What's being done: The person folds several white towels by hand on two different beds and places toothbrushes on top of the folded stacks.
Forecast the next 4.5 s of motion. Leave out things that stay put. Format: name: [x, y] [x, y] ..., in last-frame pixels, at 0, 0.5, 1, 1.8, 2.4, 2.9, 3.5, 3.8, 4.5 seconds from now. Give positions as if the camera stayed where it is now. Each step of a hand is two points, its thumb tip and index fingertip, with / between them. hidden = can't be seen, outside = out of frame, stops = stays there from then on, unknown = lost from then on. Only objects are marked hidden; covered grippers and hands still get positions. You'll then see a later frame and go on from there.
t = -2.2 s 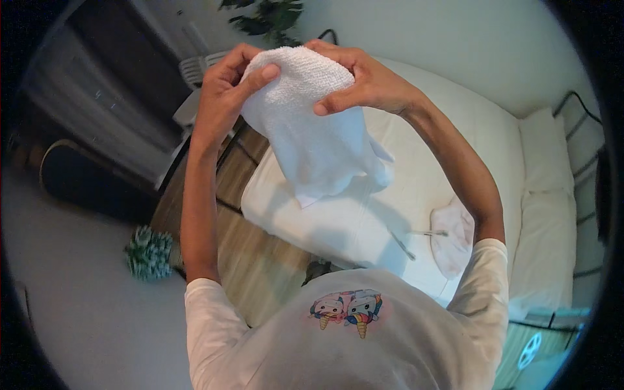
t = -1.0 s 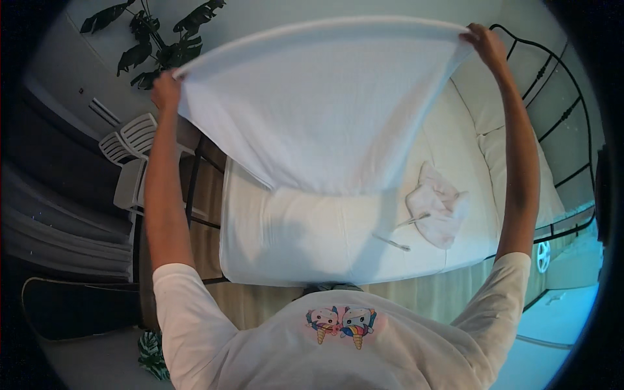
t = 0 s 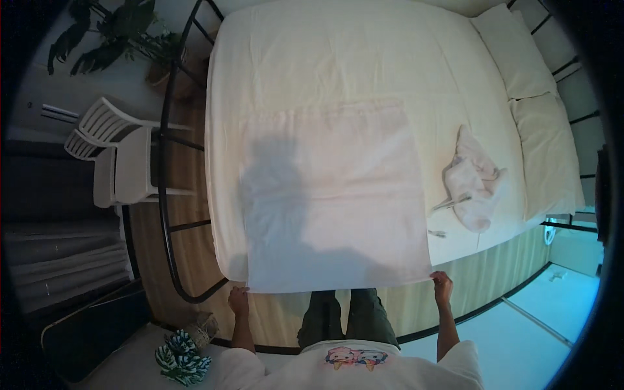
white towel: [331, 195] [332, 195] [330, 174] [317, 170] [307, 200] [300, 199] [314, 193] [324, 191] [318, 165]
left hand: [245, 292]/[246, 288] [246, 301]/[246, 298] [248, 132]/[254, 121] [225, 124]/[220, 118] [260, 274]/[247, 271] [273, 259]/[272, 256] [303, 219]/[292, 224] [299, 214]/[289, 210] [269, 223]/[257, 217]
right hand: [436, 279]/[434, 276] [435, 268]/[435, 266] [400, 106]/[395, 99] [401, 97]/[403, 95] [322, 212]/[321, 203] [277, 286]/[274, 258] [351, 159]/[354, 154] [358, 144]/[356, 149] [392, 211]/[396, 207]

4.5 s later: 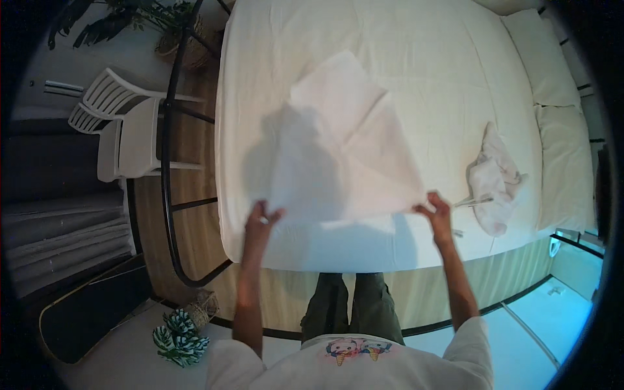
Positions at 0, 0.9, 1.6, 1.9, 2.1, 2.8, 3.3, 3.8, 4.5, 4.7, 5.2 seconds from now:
white towel: [341, 151] [338, 187] [328, 175] [329, 172] [329, 171] [326, 159] [324, 154] [339, 210] [334, 204] [330, 201] [333, 207]
left hand: [283, 211]/[270, 204] [309, 253]/[300, 253] [303, 236]/[302, 220] [320, 238]/[328, 220] [315, 226]/[329, 212] [280, 179]/[271, 165] [290, 191]/[297, 164] [309, 236]/[311, 202] [332, 202]/[328, 199] [322, 192]/[320, 192] [318, 197]/[308, 192]
right hand: [416, 208]/[420, 204] [384, 250]/[395, 239] [371, 223]/[361, 214] [367, 214]/[362, 211] [373, 213]/[369, 193] [379, 157]/[379, 164] [381, 171]/[364, 146] [392, 224]/[377, 202] [316, 174]/[320, 167] [325, 186]/[329, 178] [328, 209]/[327, 201]

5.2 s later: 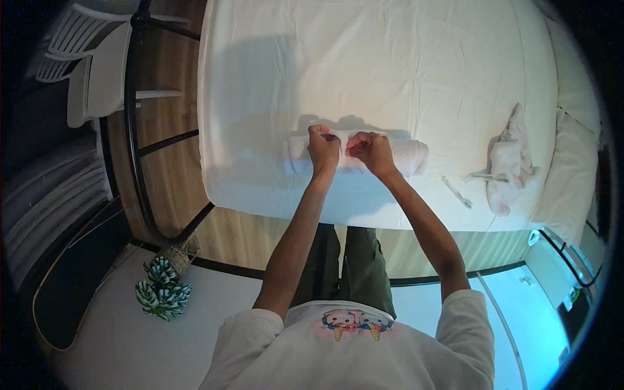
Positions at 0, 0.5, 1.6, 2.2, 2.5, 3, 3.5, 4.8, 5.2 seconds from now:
white towel: [356, 153] [358, 153] [481, 37] stops
pinkish white towel: [510, 163] [510, 163] [510, 163] [510, 163] [510, 156] [522, 175] [375, 142] [366, 162] [369, 162]
left hand: [335, 136]/[323, 128] [339, 152]/[334, 119] [447, 30]/[443, 3] [430, 28]/[445, 0] [426, 70]/[437, 51] [428, 116]/[419, 109] [338, 136]/[331, 122] [370, 110]/[371, 110] [305, 148]/[294, 135]
right hand: [348, 153]/[347, 143] [352, 145]/[352, 133] [465, 173]/[472, 163] [496, 184]/[516, 184] [507, 165]/[521, 165] [481, 242]/[490, 233] [391, 172]/[412, 154] [397, 120]/[402, 117] [410, 114]/[415, 111]

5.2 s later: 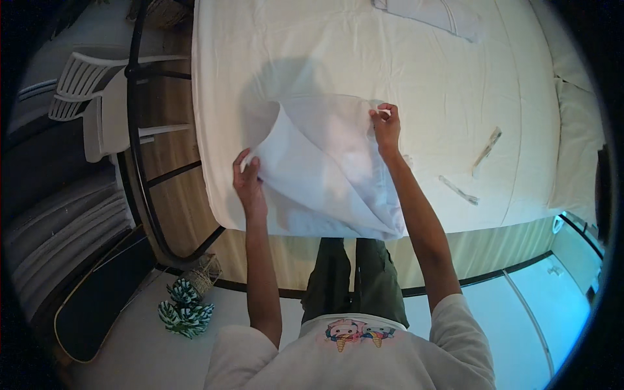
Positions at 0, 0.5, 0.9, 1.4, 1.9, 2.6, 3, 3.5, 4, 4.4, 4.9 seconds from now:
pinkish white towel: [330, 166] [314, 171] [272, 204] hidden hidden hidden [336, 176] [348, 144] [357, 138] [358, 144] [363, 143]
left hand: [256, 160]/[250, 151] [231, 206]/[228, 206] [148, 308]/[141, 298] unknown
right hand: [371, 111]/[376, 107] [378, 101]/[376, 100] [415, 81]/[420, 85] unknown

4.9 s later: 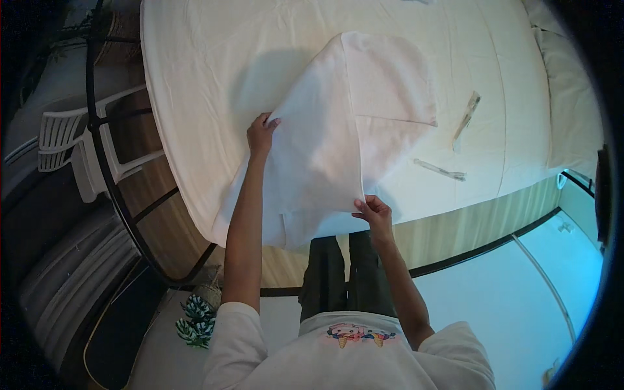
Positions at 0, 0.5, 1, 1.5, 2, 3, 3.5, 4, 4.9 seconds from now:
pinkish white towel: [331, 136] [322, 139] [104, 156] [301, 140] [299, 145] [293, 133] [289, 132] [290, 144] [307, 180]
left hand: [279, 120]/[269, 112] [250, 107]/[246, 112] [32, 193]/[33, 172] [271, 211]/[265, 213] [279, 225]/[273, 225] [297, 216]/[297, 203] [273, 191]/[281, 174] [250, 183]/[237, 169] [282, 212]/[280, 183]
right hand: [360, 198]/[360, 198] [359, 188]/[361, 182] [458, 194]/[470, 141] [375, 194]/[377, 191] [378, 208]/[382, 202] [348, 166]/[346, 167] [357, 182]/[333, 167] [359, 138]/[353, 122] [367, 185]/[336, 159]

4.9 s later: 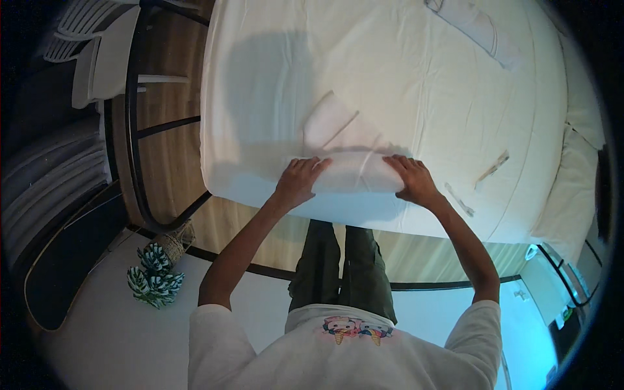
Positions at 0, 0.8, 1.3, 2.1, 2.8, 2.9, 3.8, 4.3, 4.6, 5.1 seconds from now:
pinkish white towel: [353, 163] [353, 146] [354, 154] [349, 155] [473, 60] [474, 53] [457, 47] [459, 46] [455, 39] [461, 40]
left hand: [311, 185]/[327, 154] [348, 142]/[344, 137] [333, 140]/[329, 140] [294, 163]/[267, 145] [428, 38]/[405, 14] [432, 33]/[412, 13] [411, 16]/[392, 1] [423, 34]/[401, 13] [417, 28]/[394, 12] [447, 24]/outside
right hand: [402, 189]/[389, 154] [335, 115]/[342, 103] [350, 156]/[346, 150] [404, 152]/[419, 139] [516, 103]/[508, 99] [514, 93]/[508, 91] [509, 61]/[502, 57] [511, 71]/[496, 69] [501, 62]/[499, 65] [485, 37]/[501, 33]

